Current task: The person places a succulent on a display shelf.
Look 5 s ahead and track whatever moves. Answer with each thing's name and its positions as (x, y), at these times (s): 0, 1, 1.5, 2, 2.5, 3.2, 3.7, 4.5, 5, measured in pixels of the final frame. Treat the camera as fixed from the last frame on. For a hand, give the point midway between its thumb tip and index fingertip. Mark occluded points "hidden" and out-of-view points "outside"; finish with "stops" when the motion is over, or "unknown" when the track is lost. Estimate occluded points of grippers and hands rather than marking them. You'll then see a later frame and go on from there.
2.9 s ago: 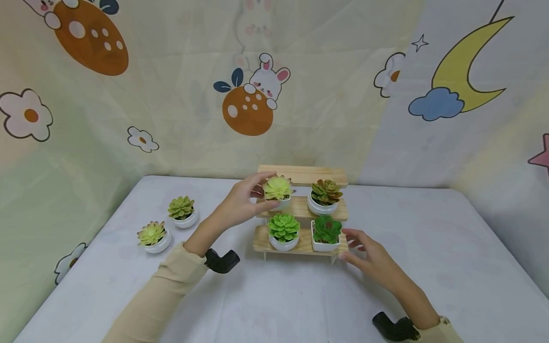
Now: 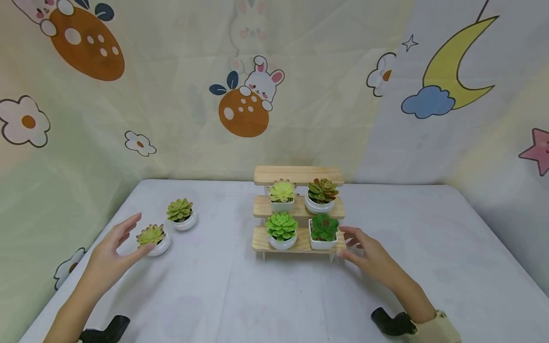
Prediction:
red-tipped light green succulent in round white pot: (153, 239) (154, 239) (154, 240) (154, 239) (155, 231) (197, 201) (229, 181) (280, 159) (301, 159)
left hand: (148, 229) (150, 241) (153, 242) (152, 242) (155, 234) (198, 204) (231, 183) (282, 162) (303, 162)

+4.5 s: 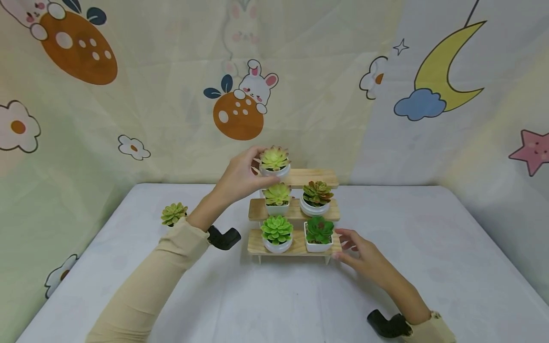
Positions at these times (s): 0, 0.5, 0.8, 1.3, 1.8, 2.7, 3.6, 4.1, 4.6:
red-tipped light green succulent in round white pot: (274, 162) (296, 162) (302, 164) (304, 165) (310, 165) stops
left hand: (277, 165) (298, 164) (305, 167) (304, 165) (308, 164) (294, 160) (226, 179) (196, 191) (172, 204)

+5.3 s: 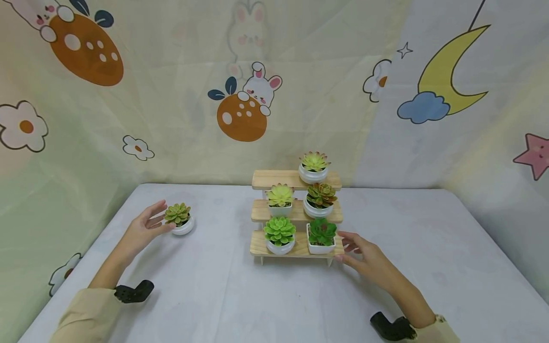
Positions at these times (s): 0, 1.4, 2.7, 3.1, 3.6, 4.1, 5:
olive green succulent in round white pot: (179, 218) (179, 218) (217, 177) (241, 169) (261, 166) (266, 165) (276, 164)
left hand: (169, 212) (179, 220) (218, 178) (244, 169) (263, 165) (266, 164) (276, 163)

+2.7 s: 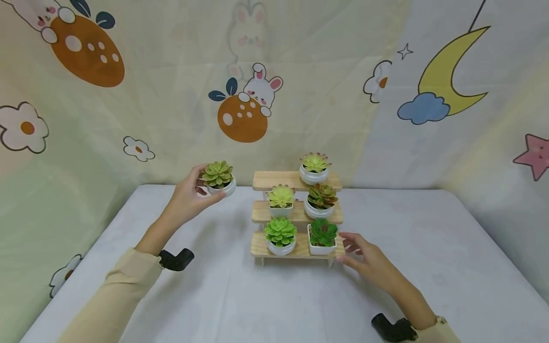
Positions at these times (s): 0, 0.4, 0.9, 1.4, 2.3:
olive green succulent in round white pot: (219, 178) (244, 168) (263, 167) (268, 166) (278, 165)
left hand: (219, 179) (245, 170) (264, 166) (267, 164) (277, 164)

